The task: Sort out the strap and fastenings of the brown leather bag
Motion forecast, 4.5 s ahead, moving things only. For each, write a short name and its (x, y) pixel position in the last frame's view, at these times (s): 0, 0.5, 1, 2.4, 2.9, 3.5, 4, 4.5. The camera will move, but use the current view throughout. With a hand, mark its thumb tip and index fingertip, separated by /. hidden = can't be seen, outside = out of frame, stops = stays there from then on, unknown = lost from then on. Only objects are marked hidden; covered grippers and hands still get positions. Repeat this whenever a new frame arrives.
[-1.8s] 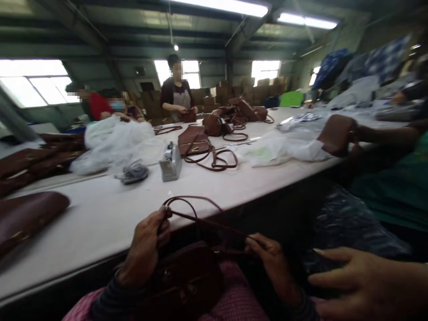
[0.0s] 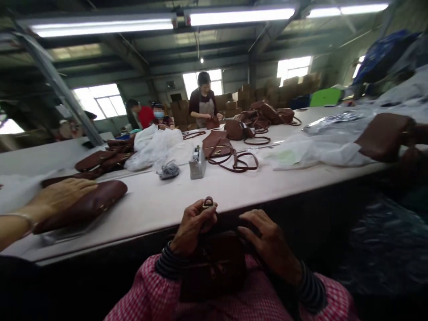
brown leather bag with strap and front zips: (214, 266) (211, 261) (221, 260) (198, 257) (196, 258) (197, 258) (198, 253) (201, 253)
left hand: (216, 205)/(214, 209) (219, 215)/(217, 216) (225, 224)/(226, 226) (168, 244)/(169, 238) (167, 241)/(170, 233) (164, 240)/(170, 235) (174, 236)/(177, 236) (186, 235)/(189, 235)
right hand: (242, 229)/(239, 223) (240, 220)/(238, 226) (245, 240)/(241, 245) (227, 220)/(226, 224) (225, 222)/(226, 223) (216, 206)/(217, 205) (198, 174)/(200, 175) (195, 164)/(201, 170)

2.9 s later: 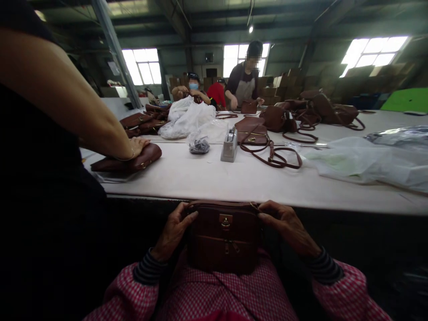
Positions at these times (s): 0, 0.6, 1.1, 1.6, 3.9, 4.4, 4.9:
brown leather bag with strap and front zips: (224, 237) (228, 239) (236, 236) (241, 238) (228, 228) (236, 227) (233, 211)
left hand: (199, 212)/(200, 205) (198, 210)/(201, 208) (210, 211)/(209, 211) (224, 214)/(223, 214) (296, 154)/(289, 160) unknown
right hand: (260, 214)/(259, 215) (260, 196)/(257, 194) (252, 155)/(250, 157) (256, 143)/(254, 153) (314, 131)/(298, 149) (301, 151)/(293, 157) (262, 147)/(261, 143)

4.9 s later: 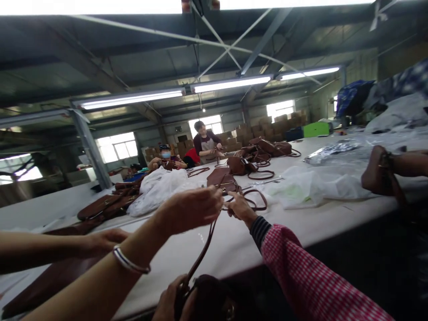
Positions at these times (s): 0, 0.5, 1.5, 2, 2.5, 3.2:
brown leather bag with strap and front zips: (211, 300) outside (236, 315) (284, 227) (219, 158) (246, 144)
left hand: (231, 209)/(227, 209) (204, 292)/(208, 290) (188, 276)/(190, 272) (220, 221)/(230, 231) (230, 227)/(229, 232) (231, 221)/(232, 226)
right hand: (223, 203)/(222, 199) (242, 219)/(252, 226) unknown

